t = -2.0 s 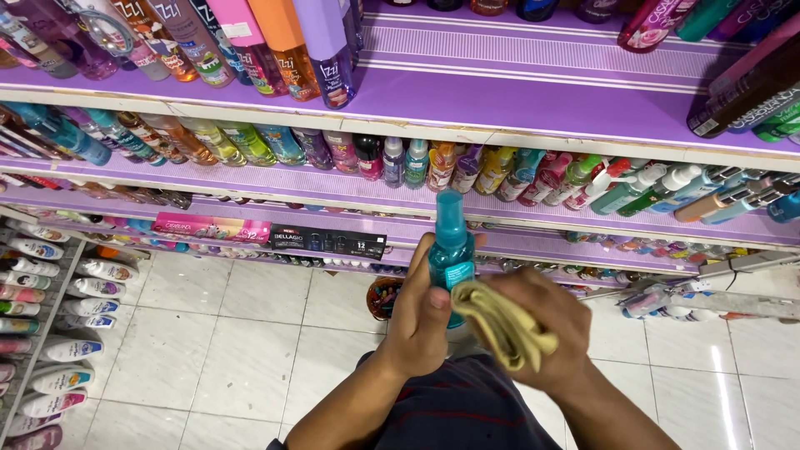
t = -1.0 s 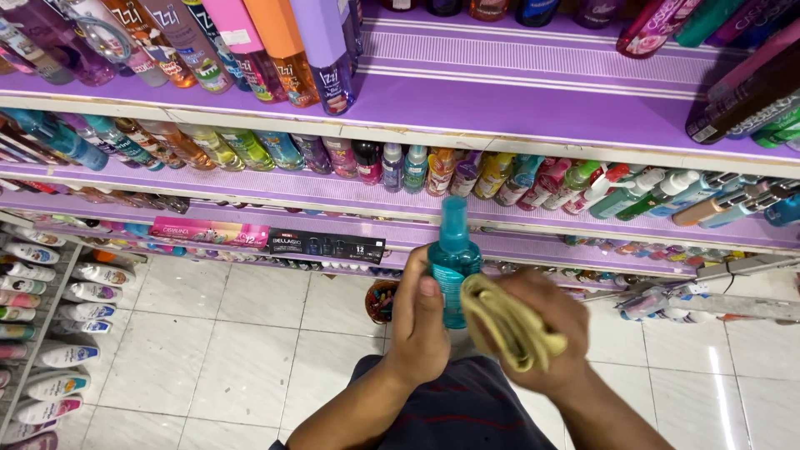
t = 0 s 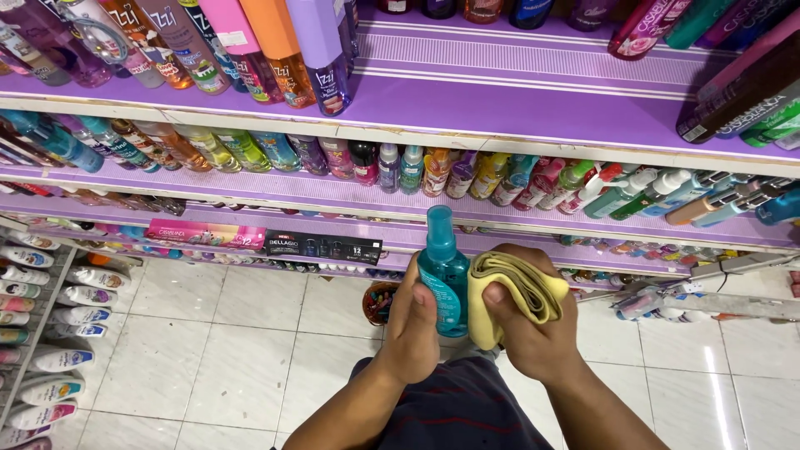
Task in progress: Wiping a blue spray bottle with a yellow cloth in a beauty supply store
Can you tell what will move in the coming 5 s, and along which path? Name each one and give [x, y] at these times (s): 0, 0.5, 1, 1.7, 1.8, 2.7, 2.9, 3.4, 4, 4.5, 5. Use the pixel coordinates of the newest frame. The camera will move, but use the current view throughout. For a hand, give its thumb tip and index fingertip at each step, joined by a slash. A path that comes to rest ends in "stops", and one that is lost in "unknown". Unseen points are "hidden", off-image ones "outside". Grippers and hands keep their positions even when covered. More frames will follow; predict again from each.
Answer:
teal blue spray bottle: [444, 275] [453, 268] [461, 264] [444, 273] [445, 271] [445, 270] [423, 262] [396, 243] [405, 252] [423, 271] [448, 268]
folded yellow cloth: [512, 292] [497, 311] [506, 302] [507, 284] [509, 289] [507, 300] [485, 316] [464, 350] [466, 347] [490, 362] [478, 338]
left hand: [420, 290]/[461, 260] [426, 283]/[452, 259] [464, 301]/[487, 254] [432, 292]/[464, 277] [429, 290]/[465, 246] [427, 280]/[455, 276] [399, 275]/[442, 260] [352, 246]/[419, 224] [374, 260]/[427, 241] [392, 259]/[448, 251] [419, 287]/[463, 253]
right hand: [492, 293]/[495, 256] [470, 309]/[481, 271] [478, 297]/[490, 266] [484, 279]/[492, 252] [483, 285]/[491, 259] [481, 295]/[495, 267] [457, 309]/[472, 276] [437, 337]/[451, 299] [444, 328]/[455, 305] [451, 366]/[461, 321] [448, 322]/[462, 299]

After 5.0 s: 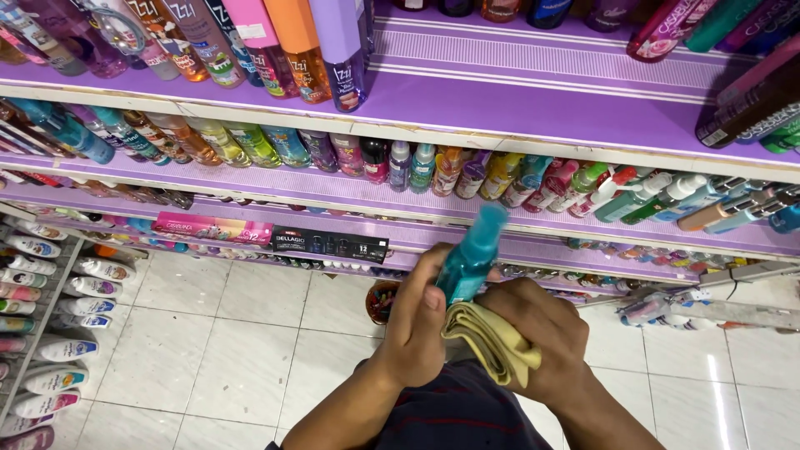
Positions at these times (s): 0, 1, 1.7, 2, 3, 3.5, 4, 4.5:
teal blue spray bottle: [464, 270] [440, 251] [431, 251] [414, 246] [475, 284] [476, 290] [470, 287] [464, 265]
folded yellow cloth: [491, 341] [503, 324] [485, 342] [503, 336] [540, 328] [535, 335] [539, 296] [505, 325]
left hand: [435, 288]/[478, 255] [410, 274]/[453, 233] [416, 278]/[454, 237] [403, 269]/[438, 223] [456, 303]/[485, 280] [454, 297]/[475, 270] [459, 308]/[484, 271] [444, 294]/[475, 249]
right hand: [460, 325]/[475, 301] [471, 322]/[483, 295] [458, 327]/[468, 302] [468, 323]/[487, 296] [500, 334]/[511, 295] [489, 335]/[508, 296] [509, 291]/[527, 267] [466, 313]/[495, 292]

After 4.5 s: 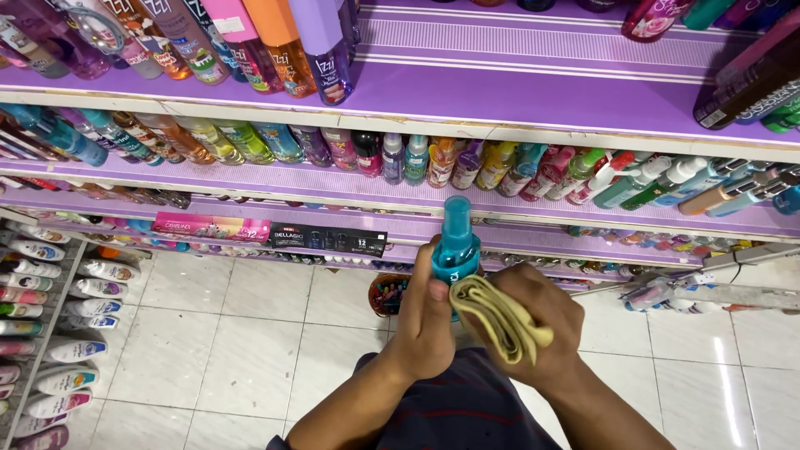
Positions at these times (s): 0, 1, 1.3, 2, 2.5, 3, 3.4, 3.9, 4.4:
teal blue spray bottle: [456, 259] [444, 257] [456, 272] [427, 226] [498, 209] [582, 206] [599, 210] [606, 226] [576, 213]
folded yellow cloth: [499, 319] [496, 315] [527, 279] [484, 329] [543, 310] [626, 267] [637, 299] [676, 268] [610, 295]
left hand: [435, 289]/[468, 242] [426, 285]/[463, 245] [431, 288]/[457, 232] [408, 241]/[449, 213] [507, 233]/[508, 174] [582, 234]/[586, 185] [602, 235]/[587, 199] [617, 255]/[599, 209] [585, 239]/[565, 193]
right hand: [460, 307]/[488, 285] [457, 301]/[486, 278] [497, 276]/[516, 250] [452, 332]/[470, 291] [501, 306]/[524, 272] [594, 262]/[612, 234] [583, 293]/[611, 254] [620, 256]/[670, 222] [581, 297]/[600, 266]

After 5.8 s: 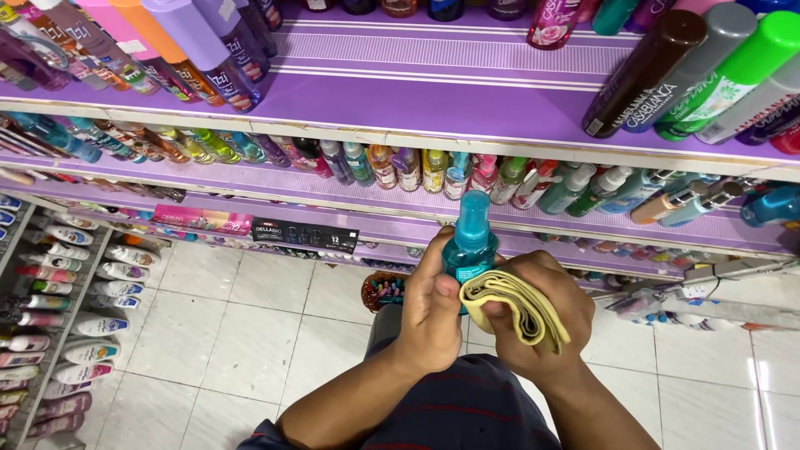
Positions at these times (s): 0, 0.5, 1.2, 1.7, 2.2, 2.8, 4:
teal blue spray bottle: [470, 252] [455, 246] [472, 244] [482, 256] [468, 273] [460, 262] [444, 257]
folded yellow cloth: [515, 307] [534, 255] [518, 299] [523, 302] [535, 272] [520, 280] [474, 330]
left hand: [446, 286]/[481, 237] [428, 272]/[464, 219] [439, 236]/[466, 232] [466, 298]/[503, 245] [448, 283]/[497, 275] [438, 265]/[483, 244] [425, 259]/[449, 239]
right hand: [479, 299]/[510, 269] [507, 259]/[512, 228] [486, 301]/[500, 263] [499, 293]/[514, 267] [512, 266]/[520, 254] [495, 274]/[510, 257] [456, 322]/[452, 299]

